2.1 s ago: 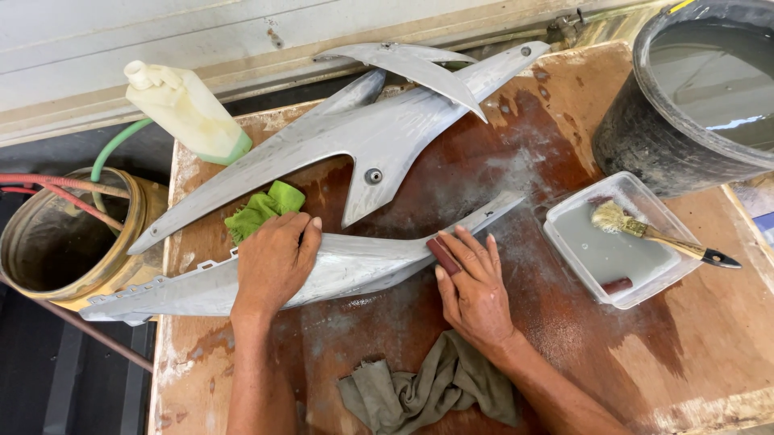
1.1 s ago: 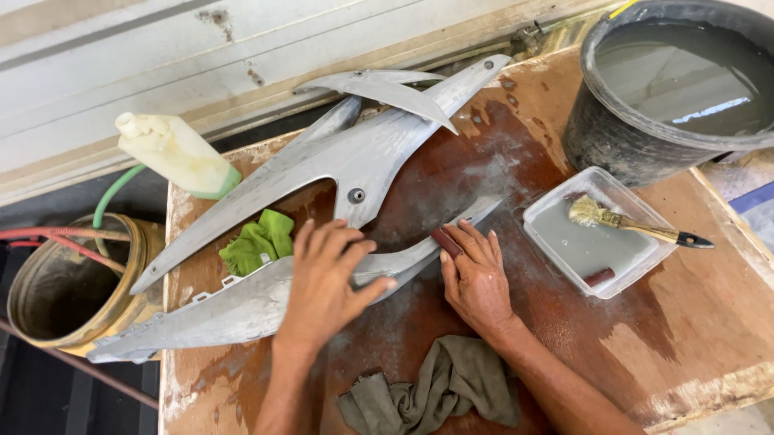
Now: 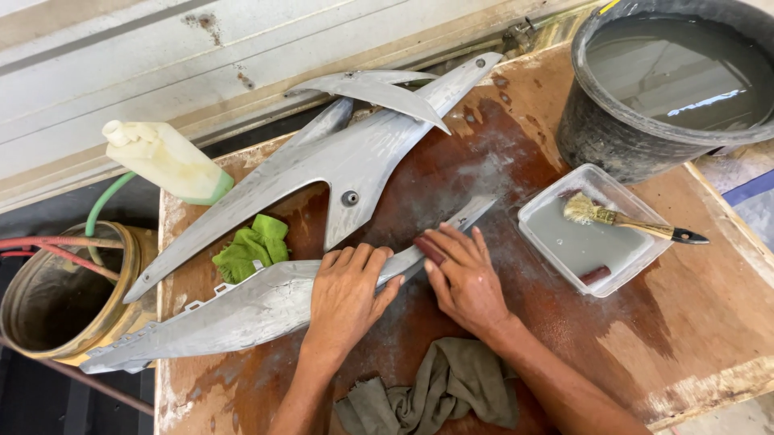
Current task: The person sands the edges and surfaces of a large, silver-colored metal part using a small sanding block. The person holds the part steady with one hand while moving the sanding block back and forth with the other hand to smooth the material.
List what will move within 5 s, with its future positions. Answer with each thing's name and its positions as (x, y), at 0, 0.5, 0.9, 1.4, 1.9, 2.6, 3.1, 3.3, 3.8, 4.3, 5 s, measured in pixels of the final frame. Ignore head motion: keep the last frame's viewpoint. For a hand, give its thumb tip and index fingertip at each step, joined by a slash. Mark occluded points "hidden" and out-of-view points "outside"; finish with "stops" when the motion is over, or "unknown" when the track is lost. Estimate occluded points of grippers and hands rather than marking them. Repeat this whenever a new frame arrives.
long curved silver panel: (285, 297) (284, 299) (284, 298) (284, 299) (283, 300) (283, 299) (282, 300) (282, 300) (285, 300) (273, 302) (314, 295)
maroon sanding block: (431, 250) (454, 235) (457, 234) (453, 240) (458, 233) (443, 234) (463, 223) (447, 239) (457, 230) (414, 258) (453, 228)
left hand: (398, 276)/(388, 255) (397, 277)/(387, 255) (397, 277)/(387, 255) (397, 277)/(387, 257) (398, 277)/(387, 256) (397, 276)/(387, 256) (398, 276)/(386, 255) (398, 277)/(387, 255) (396, 280)/(387, 256) (391, 282)/(387, 257) (432, 233)/(424, 236)
right hand: (427, 263)/(420, 244) (447, 245)/(445, 246) (451, 244)/(449, 246) (446, 249)/(444, 250) (451, 241)/(451, 246) (438, 246)/(443, 255) (456, 232)/(460, 241) (443, 250)/(443, 255) (450, 241)/(452, 245) (410, 280)/(400, 257) (454, 248)/(450, 239)

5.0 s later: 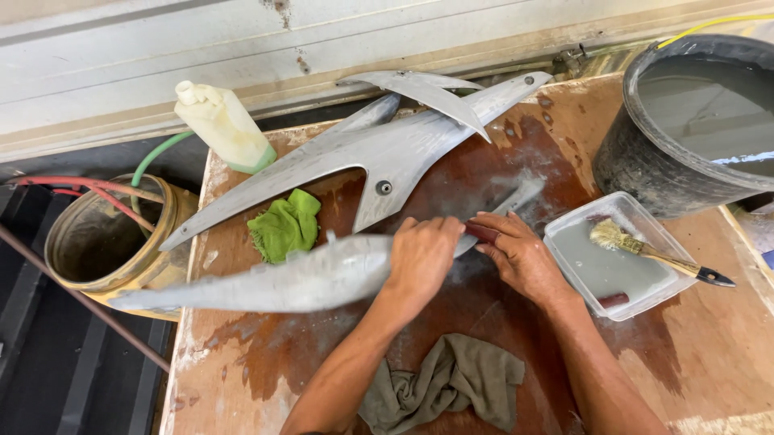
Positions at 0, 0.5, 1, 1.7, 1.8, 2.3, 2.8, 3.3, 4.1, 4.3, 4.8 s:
long curved silver panel: (339, 271) (328, 269) (314, 258) (334, 252) (336, 251) (339, 251) (341, 253) (340, 253) (322, 245) (322, 249) (320, 267)
maroon sanding block: (480, 231) (479, 225) (475, 220) (462, 203) (464, 201) (470, 204) (473, 209) (478, 208) (476, 208) (478, 207) (479, 217)
left hand: (459, 231)/(451, 234) (433, 248)/(432, 218) (412, 270)/(410, 219) (392, 228)/(388, 205) (392, 226)/(387, 206) (390, 212)/(376, 204) (392, 213)/(379, 197) (393, 219)/(386, 188) (303, 286)/(303, 219) (302, 293)/(304, 227) (330, 324)/(306, 246)
right hand: (477, 249)/(475, 241) (478, 241)/(477, 236) (471, 234)/(470, 232) (458, 219)/(470, 229) (459, 217)/(470, 228) (465, 216)/(472, 228) (467, 220)/(474, 232) (468, 220)/(476, 229) (465, 223)/(474, 228) (468, 222)/(478, 230) (470, 229)/(478, 237)

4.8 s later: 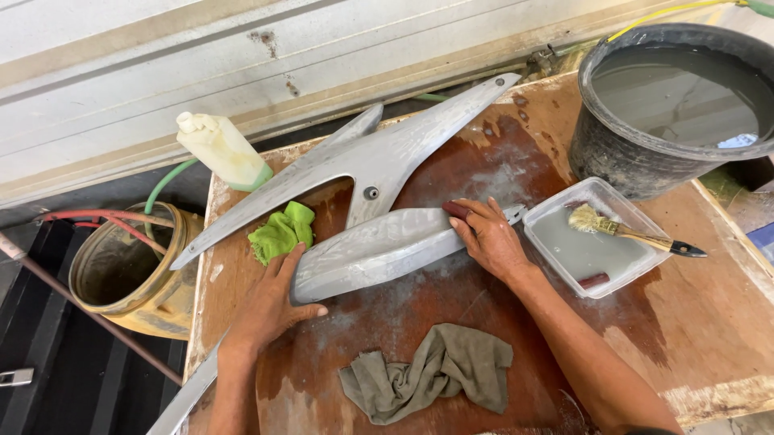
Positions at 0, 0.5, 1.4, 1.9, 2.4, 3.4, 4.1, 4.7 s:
long curved silver panel: (317, 268) (348, 248) (335, 264) (335, 264) (328, 268) (338, 257) stops
maroon sanding block: (457, 210) (488, 203) (579, 251) (558, 221) (430, 260) (457, 245) stops
left hand: (325, 317)/(301, 247) (383, 284)/(376, 241) (570, 260)/(551, 257) (522, 268)/(518, 241) (396, 302)/(366, 222) (422, 262)/(399, 212) stops
right hand: (449, 221)/(458, 229) (484, 217)/(480, 209) (577, 257)/(591, 265) (546, 231)/(565, 247) (430, 275)/(424, 251) (452, 257)/(450, 235) (453, 257)/(453, 245) (456, 257)/(455, 249)

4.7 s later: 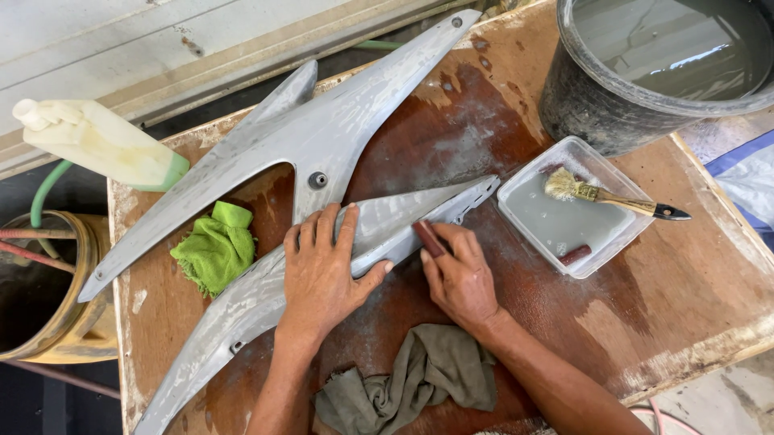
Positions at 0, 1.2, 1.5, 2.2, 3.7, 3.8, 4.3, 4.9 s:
long curved silver panel: (285, 272) (278, 280) (274, 281) (268, 282) (290, 272) (290, 272) (280, 272) (272, 275)
maroon sanding block: (428, 238) (404, 256) (399, 264) (399, 260) (439, 229) (438, 228) (409, 253) (402, 258)
left hand: (390, 265)/(354, 210) (356, 244)/(352, 207) (346, 245)/(349, 210) (342, 244)/(346, 211) (384, 245)/(351, 204) (383, 245)/(352, 206) (349, 244)/(350, 209) (340, 240)/(348, 209)
right hand: (425, 252)/(423, 242) (399, 270)/(397, 257) (393, 278)/(393, 267) (395, 276)/(395, 263) (434, 241)/(436, 233) (434, 244)/(433, 228) (403, 266)/(404, 260) (397, 271)/(396, 258)

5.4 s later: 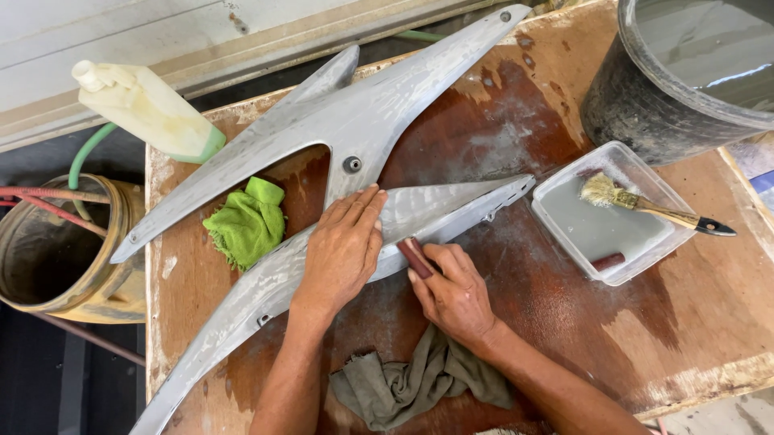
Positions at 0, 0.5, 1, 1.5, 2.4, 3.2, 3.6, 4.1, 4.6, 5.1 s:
long curved silver panel: (305, 254) (305, 254) (306, 255) (309, 254) (313, 253) (317, 255) (318, 255) (316, 255) (315, 251) (294, 264)
maroon sanding block: (415, 257) (418, 256) (428, 249) (440, 238) (459, 231) (491, 208) (482, 214) (482, 212) (486, 210) (420, 256)
left hand: (374, 222)/(384, 192) (375, 222)/(384, 193) (402, 232)/(382, 193) (411, 239)/(381, 193) (407, 238)/(382, 194) (406, 240)/(382, 194) (406, 240)/(382, 195) (404, 239)/(381, 194) (402, 237)/(385, 193) (371, 232)/(379, 199)
right hand: (410, 268)/(410, 258) (413, 266)/(413, 257) (421, 262)/(419, 246) (436, 251)/(434, 232) (451, 245)/(452, 236) (481, 219)/(484, 231) (472, 226)/(476, 237) (476, 224)/(478, 227) (477, 222)/(480, 233) (412, 269)/(410, 252)

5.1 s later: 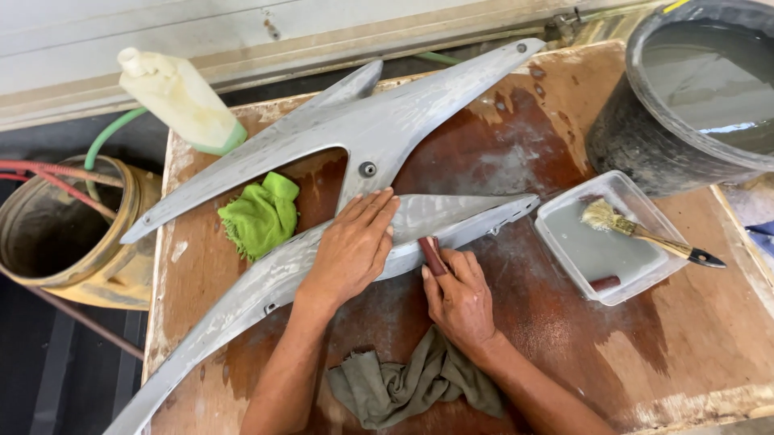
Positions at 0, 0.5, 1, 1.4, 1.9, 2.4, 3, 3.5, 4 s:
long curved silver panel: (312, 251) (306, 255) (302, 255) (302, 254) (303, 255) (304, 256) (323, 245) stops
maroon sanding block: (432, 256) (426, 257) (416, 264) (422, 260) (434, 254) (437, 253) (462, 235) (453, 241) (436, 247)
left hand: (388, 228)/(398, 199) (382, 227)/(392, 200) (381, 227)/(391, 198) (380, 227)/(391, 199) (380, 227)/(390, 199) (383, 228)/(391, 200) (415, 245)/(396, 197) (418, 240)/(397, 194) (393, 227)/(400, 196)
right hand: (423, 268)/(422, 252) (418, 268)/(418, 260) (408, 274)/(408, 259) (415, 271)/(414, 251) (424, 265)/(423, 255) (427, 264)/(426, 248) (455, 248)/(454, 252) (445, 253)/(445, 256) (432, 262)/(434, 262)

